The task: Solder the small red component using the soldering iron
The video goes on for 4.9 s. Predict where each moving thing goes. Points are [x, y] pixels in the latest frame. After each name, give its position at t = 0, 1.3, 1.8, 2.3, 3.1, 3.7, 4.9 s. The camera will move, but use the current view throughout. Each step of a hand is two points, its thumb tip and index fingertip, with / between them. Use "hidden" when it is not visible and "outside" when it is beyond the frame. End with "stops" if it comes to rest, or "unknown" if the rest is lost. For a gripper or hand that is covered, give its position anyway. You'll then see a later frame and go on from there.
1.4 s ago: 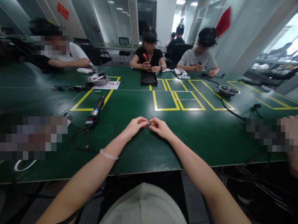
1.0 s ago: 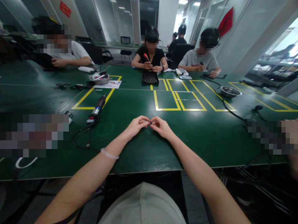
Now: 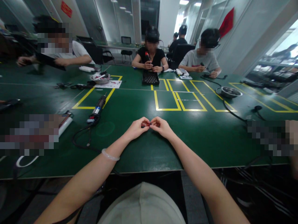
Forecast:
black corded soldering tool with blue label: [98, 109] [98, 109] [98, 109] [98, 109] [146, 115] stops
left hand: [150, 128]/[150, 124] [151, 126]/[150, 123] [112, 115]/[106, 109] [101, 120]/[95, 112] [145, 130]/[143, 118] [149, 131]/[146, 118] [150, 129]/[146, 118]

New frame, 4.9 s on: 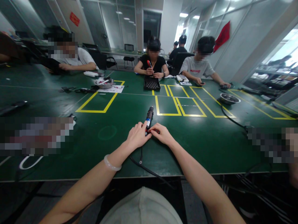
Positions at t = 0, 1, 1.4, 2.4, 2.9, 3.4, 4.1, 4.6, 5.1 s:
black corded soldering tool with blue label: [149, 121] [124, 115] [107, 113] stops
left hand: [151, 133]/[148, 123] [126, 124]/[122, 114] [111, 120]/[105, 115] [145, 127]/[146, 125] [150, 130]/[149, 128] [149, 132]/[149, 129] [149, 129]/[148, 133] [147, 127]/[147, 134] [111, 120]/[105, 113]

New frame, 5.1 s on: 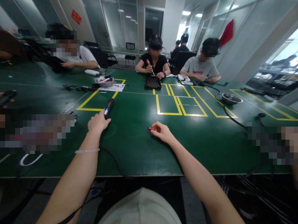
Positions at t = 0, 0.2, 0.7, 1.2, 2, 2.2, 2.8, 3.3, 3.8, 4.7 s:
black corded soldering tool with blue label: [107, 111] [109, 111] [132, 116] [147, 120] [148, 120] [147, 120] [148, 120] [142, 118] [114, 114] [104, 111]
left hand: [111, 118]/[105, 111] [113, 120]/[106, 112] [135, 127]/[132, 117] [148, 135]/[148, 122] [148, 130]/[148, 121] [149, 130]/[147, 121] [150, 132]/[147, 121] [142, 132]/[140, 120] [115, 123]/[111, 114] [106, 119]/[101, 118]

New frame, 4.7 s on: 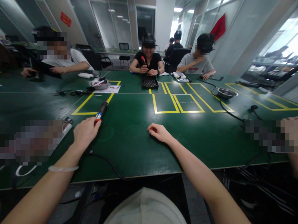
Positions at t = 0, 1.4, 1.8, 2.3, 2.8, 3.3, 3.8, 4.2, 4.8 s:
black corded soldering tool with blue label: [100, 114] [98, 117] [98, 117] [98, 117] [98, 117] [98, 117] [100, 116] [108, 116] [144, 118]
left hand: [103, 122]/[98, 122] [146, 134]/[147, 132] [147, 131]/[147, 132] [147, 131]/[148, 132] [146, 133]/[147, 131] [127, 121]/[125, 116] [104, 126]/[97, 121] [112, 128]/[107, 121] [145, 132]/[142, 122]

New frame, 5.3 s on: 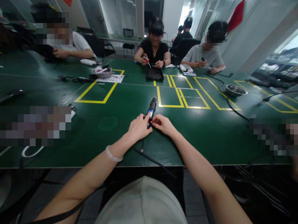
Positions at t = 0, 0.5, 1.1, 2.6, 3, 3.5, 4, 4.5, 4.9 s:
black corded soldering tool with blue label: [151, 113] [149, 113] [151, 111] [97, 101] [96, 104] stops
left hand: [151, 127]/[151, 113] [153, 126]/[151, 113] [152, 123]/[151, 113] [101, 108]/[97, 106] [149, 115]/[149, 111] [153, 120]/[151, 119] stops

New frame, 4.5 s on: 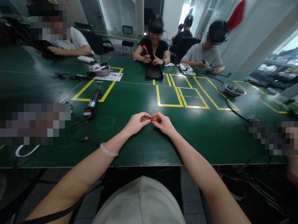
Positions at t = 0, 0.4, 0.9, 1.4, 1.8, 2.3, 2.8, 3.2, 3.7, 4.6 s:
black corded soldering tool with blue label: [93, 103] [93, 103] [93, 103] [93, 103] [93, 103] [94, 103] [97, 103] [134, 106] [150, 110] [148, 109]
left hand: [151, 121]/[151, 119] [151, 119]/[151, 120] [152, 122]/[152, 120] [151, 120]/[151, 119] [148, 118]/[148, 116] [96, 115]/[85, 108] [105, 115]/[96, 110] [134, 120]/[130, 112] [149, 124]/[146, 117] [151, 119]/[145, 117]

